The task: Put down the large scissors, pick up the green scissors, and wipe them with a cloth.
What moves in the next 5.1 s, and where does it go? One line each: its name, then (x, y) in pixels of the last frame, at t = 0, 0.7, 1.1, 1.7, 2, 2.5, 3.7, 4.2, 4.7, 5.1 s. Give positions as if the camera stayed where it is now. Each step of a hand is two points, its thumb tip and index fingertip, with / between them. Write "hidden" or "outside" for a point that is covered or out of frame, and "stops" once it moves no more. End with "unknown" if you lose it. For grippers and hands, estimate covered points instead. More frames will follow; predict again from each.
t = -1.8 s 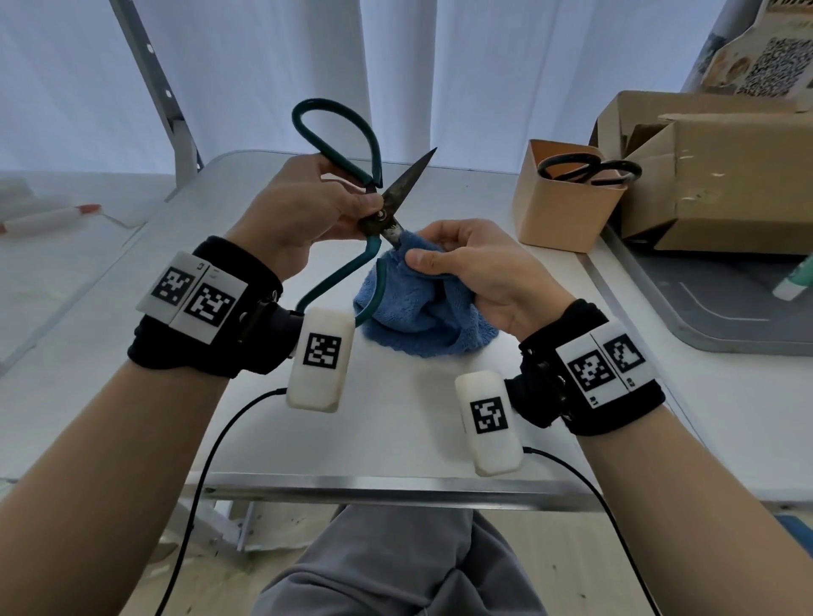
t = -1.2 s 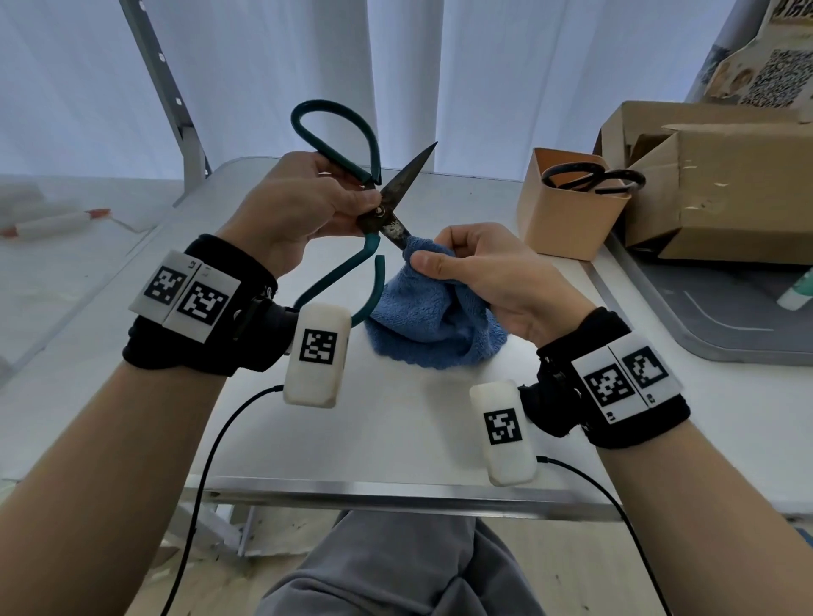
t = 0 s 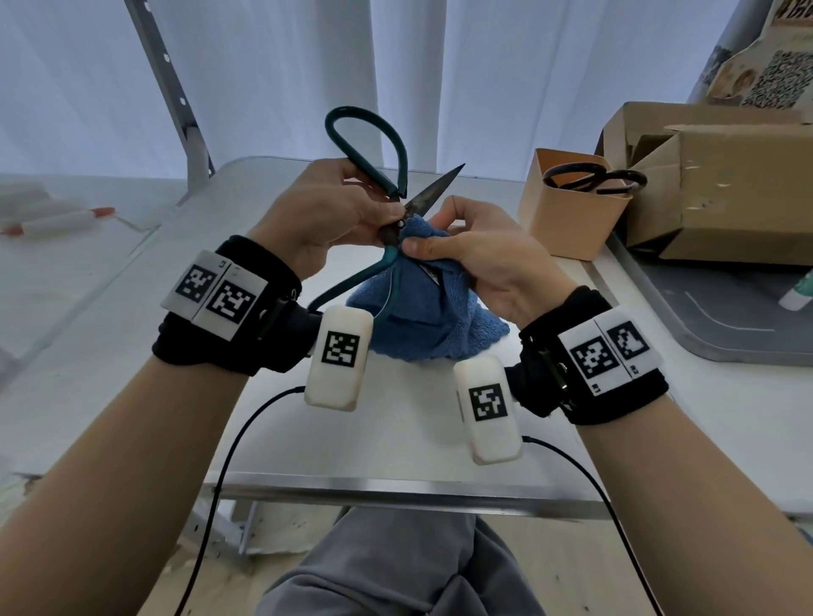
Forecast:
green-handled scissors: (394, 229) (397, 231) (386, 223) (315, 169) (325, 174) (357, 173) (373, 203) (370, 215) (353, 203) (375, 208)
blue cloth: (427, 307) (436, 311) (435, 311) (448, 293) (445, 291) (407, 237) (450, 198) (433, 261) (489, 237) (447, 258)
left hand: (399, 211)/(390, 192) (399, 212)/(394, 194) (383, 201)/(382, 186) (312, 145)/(309, 137) (322, 152)/(321, 144) (350, 157)/(355, 155) (365, 185)/(362, 175) (369, 190)/(377, 183) (345, 190)/(345, 184) (370, 194)/(372, 184)
right hand: (404, 253)/(434, 240) (416, 269)/(448, 252) (423, 271)/(455, 253) (457, 241)/(476, 216) (455, 264)/(445, 237) (442, 213)/(445, 210) (469, 170)/(439, 154) (419, 220)/(400, 209) (488, 181)/(491, 163) (402, 213)/(414, 213)

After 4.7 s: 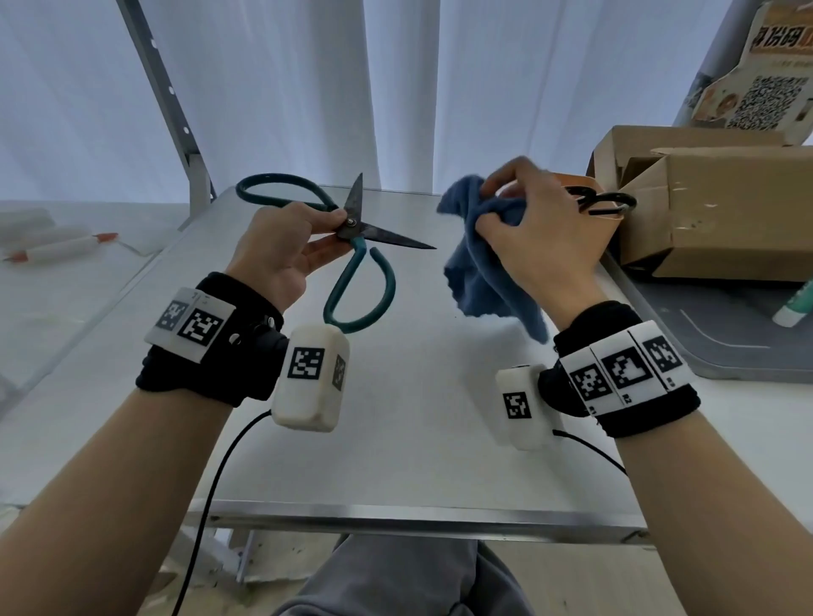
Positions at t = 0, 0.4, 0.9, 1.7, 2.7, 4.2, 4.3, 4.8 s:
green-handled scissors: (351, 229) (372, 233) (372, 233) (326, 213) (414, 149) (602, 184) (599, 193) (592, 192)
blue cloth: (483, 260) (442, 282) (434, 290) (470, 306) (458, 335) (458, 335) (458, 335) (450, 329)
left hand: (342, 217)/(342, 210) (367, 220)/(369, 210) (377, 214)/(379, 207) (317, 193)/(319, 188) (328, 149)/(333, 156) (568, 179)/(573, 183) (562, 177)/(561, 187) (424, 285)/(432, 259)
right hand: (481, 207)/(483, 189) (398, 239)/(410, 238) (396, 248)/(402, 253) (441, 263)/(444, 270) (462, 189)/(445, 199) (630, 172)/(621, 183) (622, 183)/(612, 189) (452, 307)/(455, 299)

